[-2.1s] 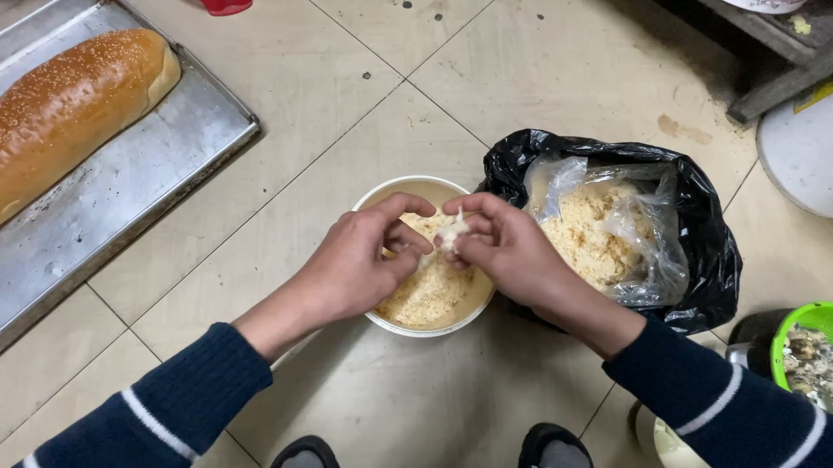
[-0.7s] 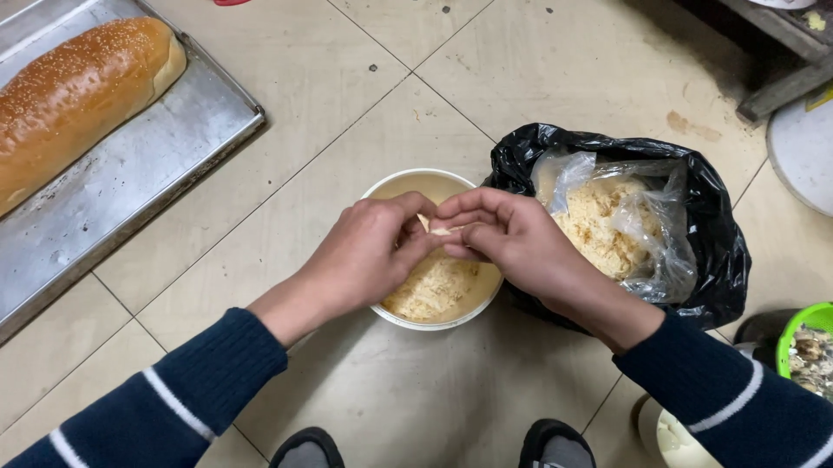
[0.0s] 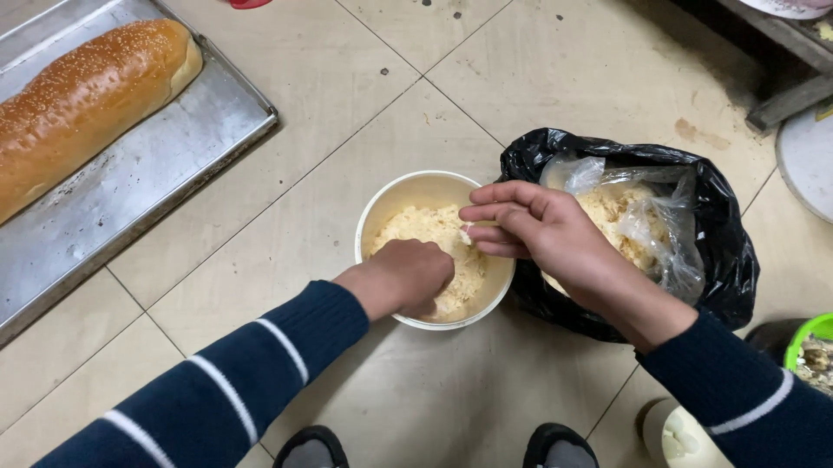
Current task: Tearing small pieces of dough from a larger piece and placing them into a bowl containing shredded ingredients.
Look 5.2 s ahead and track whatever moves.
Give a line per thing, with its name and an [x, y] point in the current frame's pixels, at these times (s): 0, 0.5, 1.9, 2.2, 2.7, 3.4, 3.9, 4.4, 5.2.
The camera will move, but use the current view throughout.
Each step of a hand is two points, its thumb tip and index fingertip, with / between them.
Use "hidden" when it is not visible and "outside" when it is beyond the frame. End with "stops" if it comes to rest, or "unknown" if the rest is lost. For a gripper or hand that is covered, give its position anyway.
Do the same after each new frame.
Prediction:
small pale dough clump: [466, 234] [452, 223] [455, 233] [444, 226] [444, 227] [444, 229] [446, 228] [447, 227] hidden
left hand: [422, 302]/[429, 293] [446, 251]/[439, 253] [431, 246]/[431, 249] [427, 238]/[429, 246] [422, 229]/[419, 234] [432, 238]/[428, 240] [421, 220]/[425, 229] [438, 228]/[434, 232] [402, 218]/[413, 219]
right hand: [502, 211]/[475, 197] [461, 241]/[460, 215] [470, 231]/[463, 211] [456, 242]/[448, 225] [469, 228]/[466, 231] [455, 237]/[453, 238] [463, 228]/[455, 230] [455, 234]/[457, 236] [484, 212]/[469, 202]

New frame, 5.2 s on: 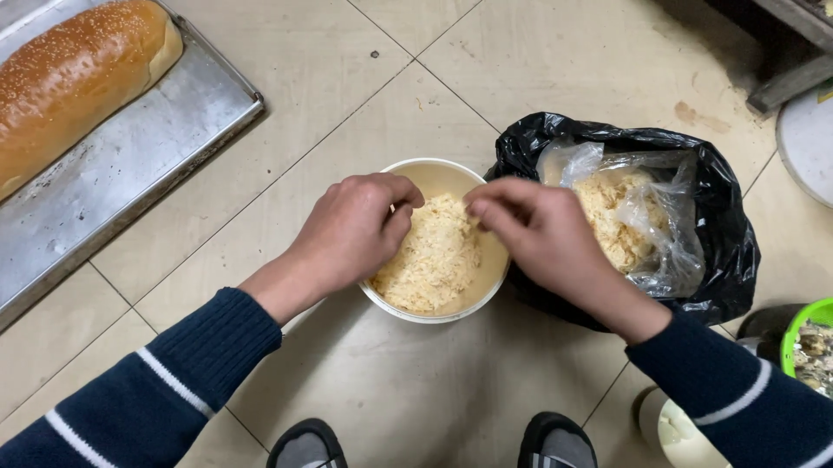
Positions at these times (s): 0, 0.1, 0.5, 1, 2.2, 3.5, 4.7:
pale shredded dough clump: hidden hidden hidden [596, 216] [459, 207] [474, 217] [451, 224]
left hand: [400, 213]/[411, 214] [401, 215]/[412, 213] [407, 228]/[418, 226] [409, 234]/[418, 234] [444, 226]/[444, 176] [413, 217]/[438, 186] [437, 204]/[428, 229]
right hand: [483, 208]/[468, 197] [530, 166]/[513, 160] [561, 259]/[567, 213] [586, 228]/[577, 209] [475, 194]/[454, 185] [470, 211]/[462, 207] [446, 229]/[435, 207]

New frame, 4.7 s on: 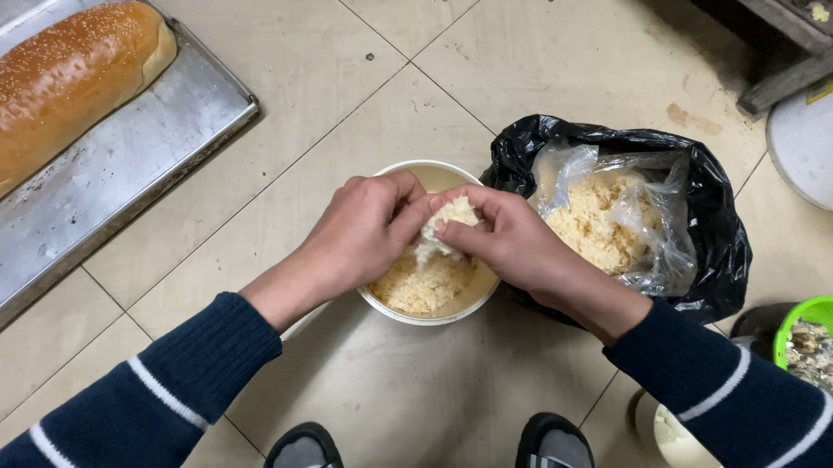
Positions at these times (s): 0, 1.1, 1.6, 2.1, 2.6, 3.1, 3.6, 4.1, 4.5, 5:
pale shredded dough clump: [446, 225] [480, 222] [476, 228] [447, 215] [452, 218] [466, 216] [452, 215] [460, 219] [473, 217] [450, 221]
left hand: [431, 205]/[423, 230] [404, 204]/[411, 220] [405, 213]/[402, 217] [413, 218]/[425, 208] [416, 213]/[417, 220] [406, 212]/[399, 236] [407, 211]/[411, 230] [403, 243]/[401, 235] [404, 218]/[408, 235] [411, 221]/[410, 224]
right hand: [441, 230]/[430, 207] [476, 219]/[463, 221] [465, 215]/[453, 224] [463, 225]/[449, 207] [468, 211]/[454, 207] [479, 205]/[463, 201] [476, 207]/[461, 206] [474, 211]/[458, 209] [471, 217]/[458, 201] [458, 220]/[450, 209]

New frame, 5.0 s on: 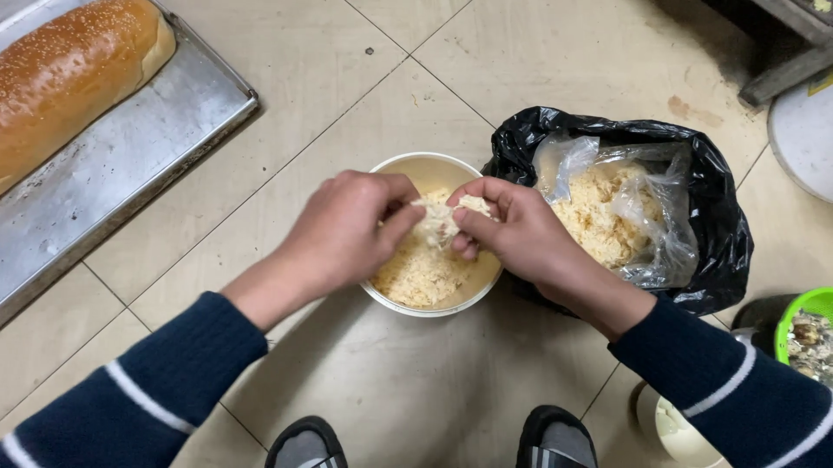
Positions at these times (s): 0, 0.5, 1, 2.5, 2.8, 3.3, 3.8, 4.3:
left hand: [411, 217]/[411, 220] [414, 226]/[414, 223] [409, 215]/[423, 206] [417, 213]/[409, 231] [421, 229]/[419, 230] [426, 224]/[421, 226] [448, 239]/[441, 224] [419, 210]/[412, 220]
right hand: [458, 215]/[451, 204] [460, 220]/[448, 201] [444, 225]/[441, 217] [452, 214]/[443, 207] [455, 219]/[444, 204] [444, 221]/[439, 190] [467, 207]/[435, 175] [455, 227]/[442, 207]

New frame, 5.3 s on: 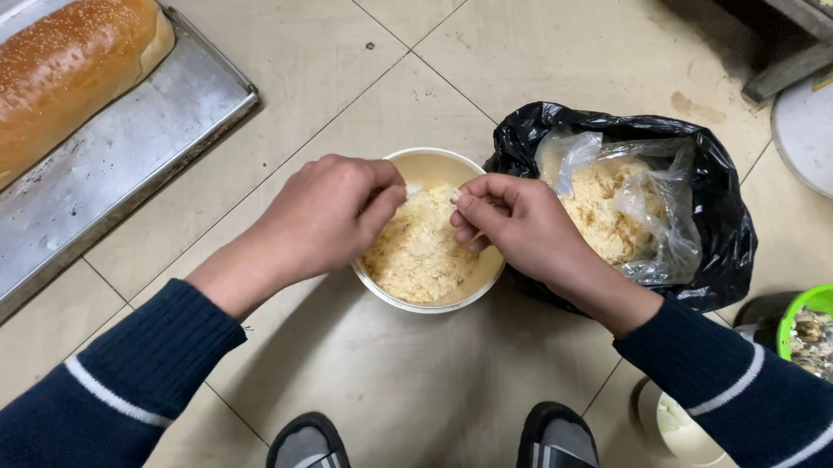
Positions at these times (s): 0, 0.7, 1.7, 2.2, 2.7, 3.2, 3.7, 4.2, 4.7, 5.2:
large shredded dough clump: hidden hidden hidden [588, 202] [647, 190] [518, 250] [496, 233] [483, 221] [455, 215] [457, 215]
left hand: [393, 198]/[383, 218] [399, 203]/[402, 211] [400, 234]/[407, 230] [408, 233]/[414, 230] [418, 233]/[426, 226] [491, 236]/[504, 228] [473, 243]/[477, 217] [464, 214]/[475, 202] [424, 193]/[433, 192] [439, 208]/[445, 196]
right hand: [463, 200]/[454, 208] [484, 203]/[467, 189] [563, 277]/[561, 224] [590, 229]/[588, 197] [654, 210]/[630, 181] [510, 241]/[490, 246] [500, 248]/[486, 218] [495, 234]/[476, 211] [474, 212]/[448, 196] [452, 207]/[453, 194]

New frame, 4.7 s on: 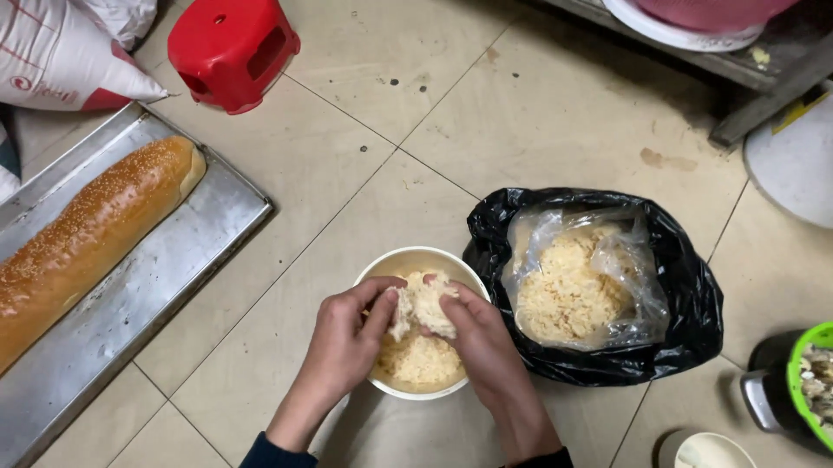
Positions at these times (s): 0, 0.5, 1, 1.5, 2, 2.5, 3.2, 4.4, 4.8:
large shredded dough clump: [428, 307] [433, 304] [417, 299] [408, 291] [415, 296] [416, 296] [429, 292] [428, 289] [435, 289]
left hand: [394, 298]/[405, 291] [408, 309]/[413, 296] [390, 297]/[401, 287] [380, 296]/[392, 274] [388, 301]/[392, 297] [401, 310]/[401, 295] [387, 311]/[397, 275] [402, 302]/[397, 310] [406, 308]/[403, 309]
right hand: [446, 301]/[423, 286] [424, 301]/[428, 283] [410, 299]/[402, 283] [413, 303]/[402, 259] [410, 298]/[406, 268] [412, 302]/[418, 272] [429, 303]/[431, 269] [416, 301]/[418, 261] [419, 301]/[423, 262]

